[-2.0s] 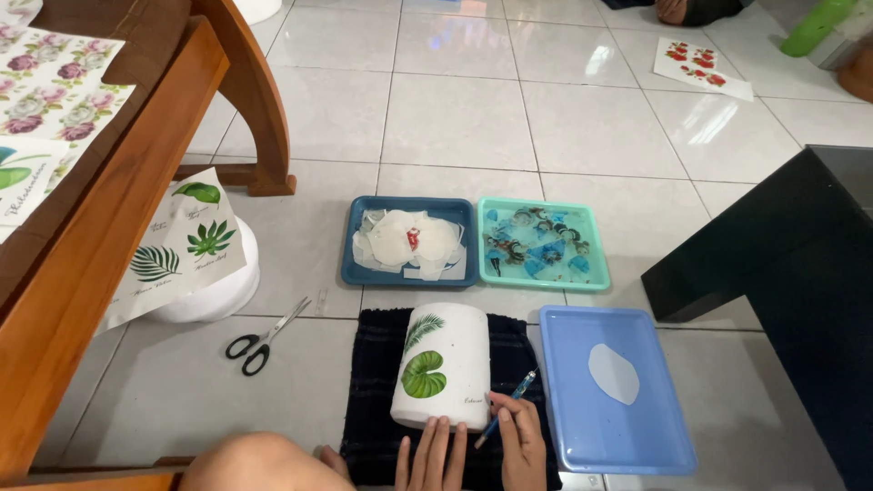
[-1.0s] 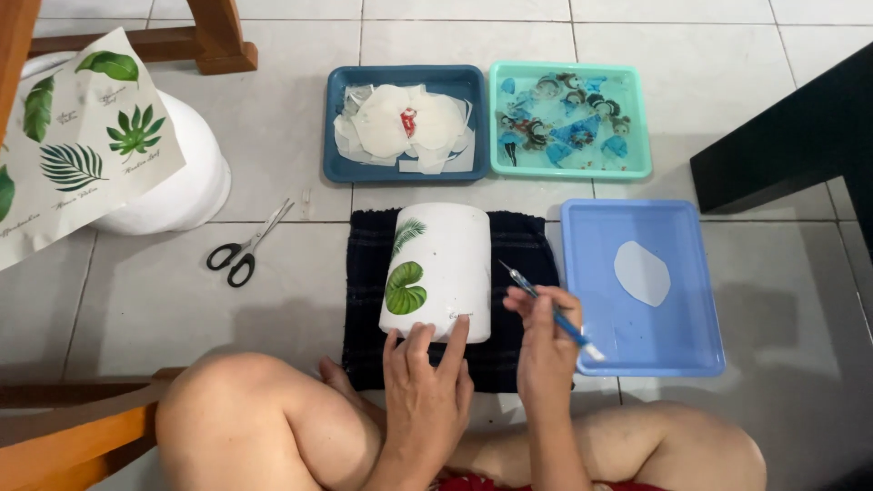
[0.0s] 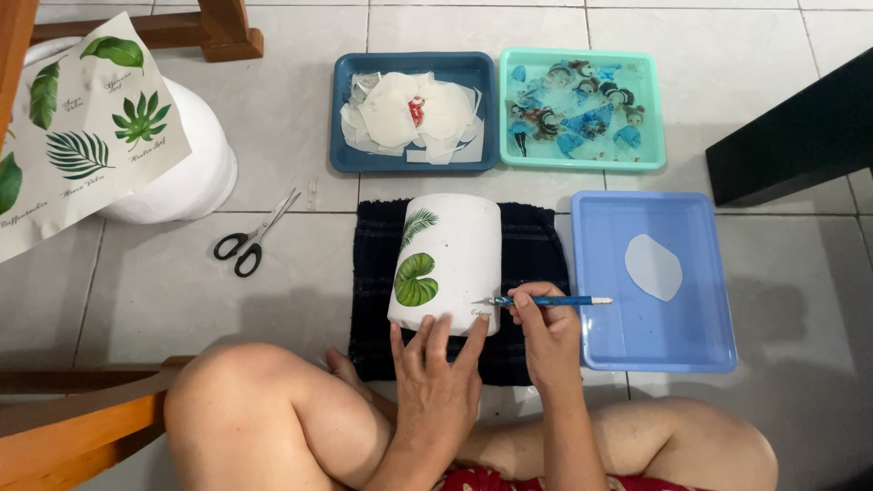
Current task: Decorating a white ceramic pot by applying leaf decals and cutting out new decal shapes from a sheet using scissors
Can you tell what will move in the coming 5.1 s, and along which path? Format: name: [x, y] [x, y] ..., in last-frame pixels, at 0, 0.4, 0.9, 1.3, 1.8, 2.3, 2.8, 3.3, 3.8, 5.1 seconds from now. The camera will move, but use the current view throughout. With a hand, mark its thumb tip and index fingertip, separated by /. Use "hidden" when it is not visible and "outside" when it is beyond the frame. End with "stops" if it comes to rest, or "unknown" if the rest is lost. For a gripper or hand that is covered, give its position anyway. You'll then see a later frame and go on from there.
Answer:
blue craft knife: [546, 300] [550, 295] [525, 267] [513, 254] [561, 296] [515, 279] [525, 278] [514, 292] [517, 295] [526, 290]
left hand: [465, 358]/[484, 320] [466, 371]/[487, 321] [468, 371]/[485, 325] [466, 373]/[483, 328] [465, 369]/[479, 314] [460, 372]/[473, 319] [460, 365]/[461, 317] [453, 354]/[453, 304] [449, 357]/[463, 302] [464, 316]/[441, 297]
right hand: [519, 294]/[514, 296] [523, 291]/[524, 298] [497, 283]/[509, 272] [492, 271]/[498, 259] [534, 285]/[549, 294] [463, 300]/[491, 274] [476, 287]/[501, 272] [469, 296]/[492, 279] [473, 297]/[494, 282] [503, 285]/[506, 287]

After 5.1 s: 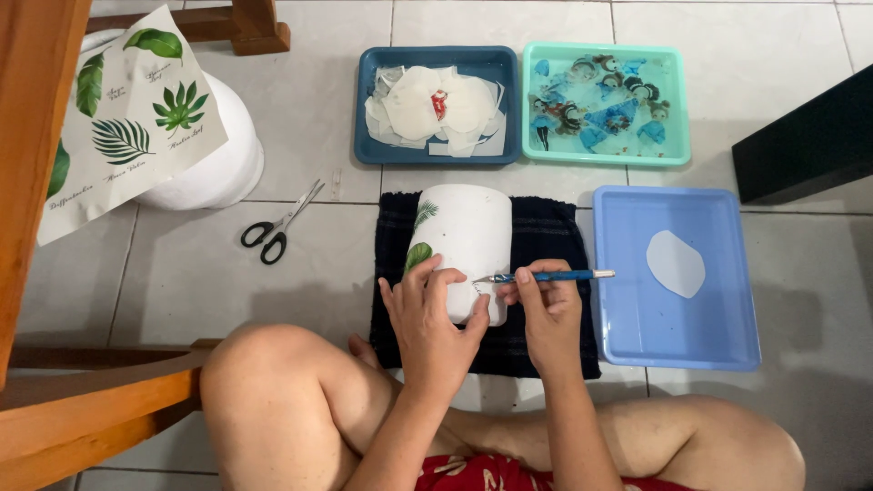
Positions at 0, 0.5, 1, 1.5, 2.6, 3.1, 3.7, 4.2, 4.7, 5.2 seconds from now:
blue craft knife: [546, 276] [553, 276] [595, 281] [577, 303] [527, 325] [582, 279] [547, 271] [534, 252] [543, 251] [535, 305]
left hand: [483, 300]/[461, 280] [488, 297]/[475, 281] [489, 298]/[470, 279] [474, 300]/[462, 285] [458, 293]/[454, 284] [479, 302]/[465, 288] [481, 303]/[466, 287] [472, 296]/[460, 288] [471, 300]/[461, 289] [471, 278]/[456, 266]
right hand: [523, 270]/[525, 273] [534, 269]/[534, 272] [588, 265]/[579, 252] [562, 279]/[564, 279] [506, 309]/[510, 309] [556, 271]/[547, 274] [510, 272]/[518, 273] [500, 267]/[513, 259] [512, 263]/[521, 256] [491, 300]/[524, 285]

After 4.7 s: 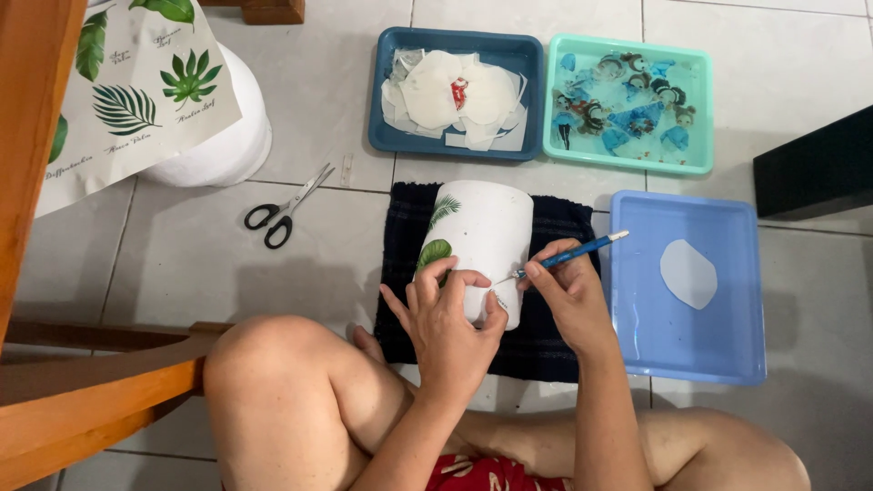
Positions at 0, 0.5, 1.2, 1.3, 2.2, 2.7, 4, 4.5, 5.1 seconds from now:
white ceramic pot with leaf decals: [477, 252] [480, 253] [487, 266] stops
blue craft knife: [566, 255] [553, 310] [595, 348] [585, 344] [570, 334] [565, 334] [558, 349] [556, 348] [555, 339]
left hand: [490, 301]/[481, 290] [492, 279]/[477, 266] [498, 325]/[488, 272] [498, 340]/[492, 286] [490, 344]/[471, 286] [495, 335]/[486, 317] [519, 337]/[507, 299] [520, 342]/[505, 298] [472, 334]/[497, 322]
right hand: [532, 265]/[542, 258] [509, 302]/[543, 288] [569, 333]/[578, 323] [559, 333]/[569, 323] [544, 320]/[556, 312] [542, 321]/[552, 312] [525, 339]/[544, 339] [515, 342]/[543, 335] [505, 348]/[543, 325]

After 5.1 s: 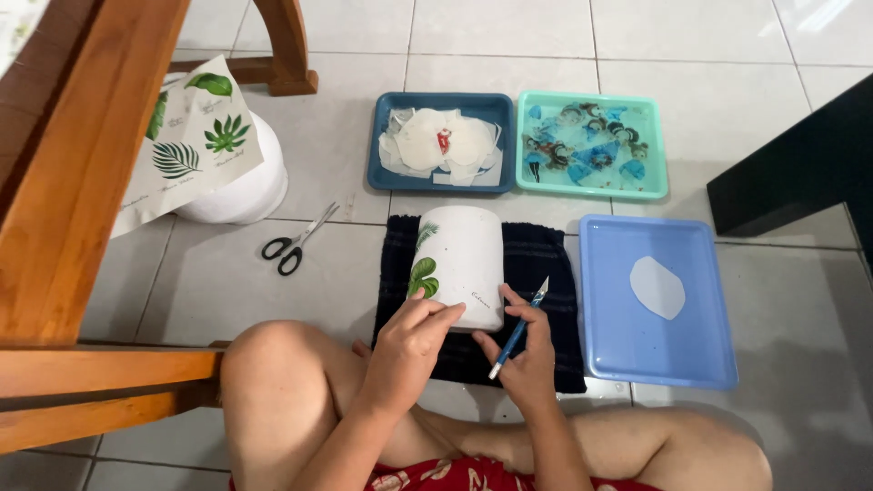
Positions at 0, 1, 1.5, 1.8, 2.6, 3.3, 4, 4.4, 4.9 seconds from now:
white ceramic pot with leaf decals: [457, 267] [463, 259] [461, 269] [461, 273] [464, 257] stops
blue craft knife: [520, 327] [520, 321] [529, 306] [527, 312] [523, 307] [541, 310] [534, 303] [532, 302] [534, 313]
left hand: [443, 319]/[462, 306] [409, 136]/[407, 141] [415, 130]/[428, 126] [412, 134]/[417, 140] [388, 158]/[398, 167] [480, 276]/[448, 205] [468, 273]/[453, 209] stops
right hand: [477, 338]/[508, 316] [491, 321]/[505, 307] [483, 321]/[506, 313] [479, 327]/[506, 315] [486, 315]/[505, 300] [528, 300]/[523, 280] [512, 292]/[514, 290] [509, 292]/[511, 290] [515, 302]/[517, 302]

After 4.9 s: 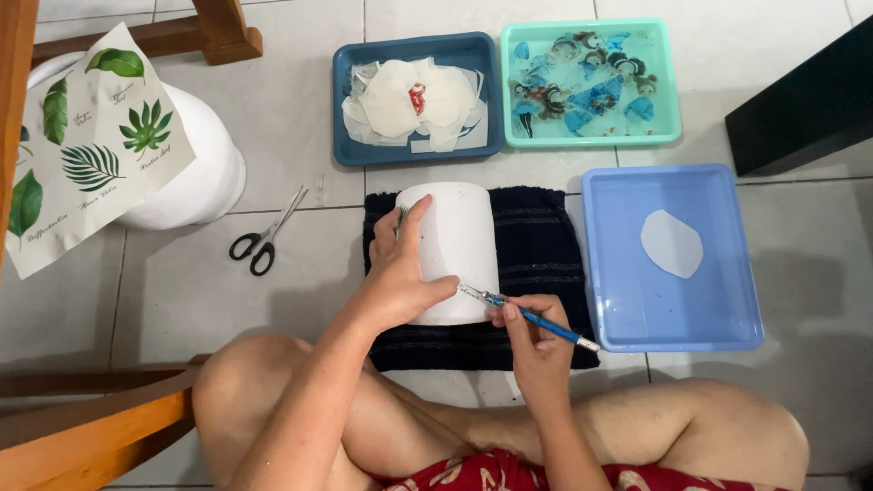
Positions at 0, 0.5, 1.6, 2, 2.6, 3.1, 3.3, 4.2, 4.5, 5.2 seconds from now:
white ceramic pot with leaf decals: [447, 254] [448, 253] [449, 252] [453, 251] [447, 248] [458, 254] [467, 254] [468, 253] [467, 248] [470, 244]
blue craft knife: [533, 318] [534, 327] [527, 306] [531, 288] [546, 294] [520, 317] [535, 317] [534, 319] [533, 314] [533, 308]
left hand: [453, 283]/[428, 201] [463, 281]/[427, 201] [465, 263]/[429, 201] [469, 265]/[432, 196] [435, 228]/[436, 234] [480, 324]/[483, 257] [476, 332]/[492, 282] [448, 240]/[453, 238] [362, 109]/[356, 115] [357, 126]/[360, 104]
right hand: [511, 307]/[513, 305] [511, 314]/[514, 314] [484, 302]/[513, 282] [477, 282]/[521, 264] [506, 282]/[535, 269] [473, 323]/[514, 297] [486, 319]/[530, 293] [482, 321]/[527, 297] [484, 319]/[523, 291] [484, 317]/[523, 287]

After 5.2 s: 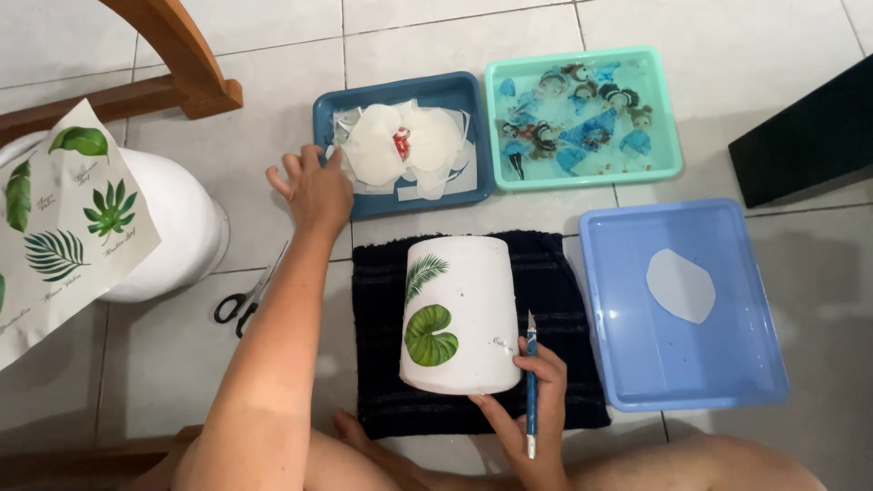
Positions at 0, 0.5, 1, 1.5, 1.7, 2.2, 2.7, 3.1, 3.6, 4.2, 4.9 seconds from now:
blue craft knife: [531, 386] [541, 395] [553, 407] [553, 415] [555, 417] [557, 415] [558, 413] [560, 414] [565, 413] [573, 380] [574, 358]
left hand: [339, 182]/[341, 159] [367, 214]/[366, 215] [462, 410]/[400, 354] [486, 426]/[490, 422] [474, 424]/[469, 419] [493, 430]/[486, 419] [481, 481]/[484, 484] [439, 451]/[438, 442] [302, 310]/[345, 304] [372, 101]/[372, 101] [350, 108]/[362, 101]
right hand: [478, 396]/[519, 362] [484, 404]/[527, 367] [505, 403]/[536, 374] [516, 410]/[538, 381] [520, 410]/[539, 384] [523, 403]/[541, 384] [526, 405]/[542, 381] [529, 404]/[542, 382] [537, 402]/[546, 378] [550, 359]/[554, 348] [560, 353]/[559, 340]

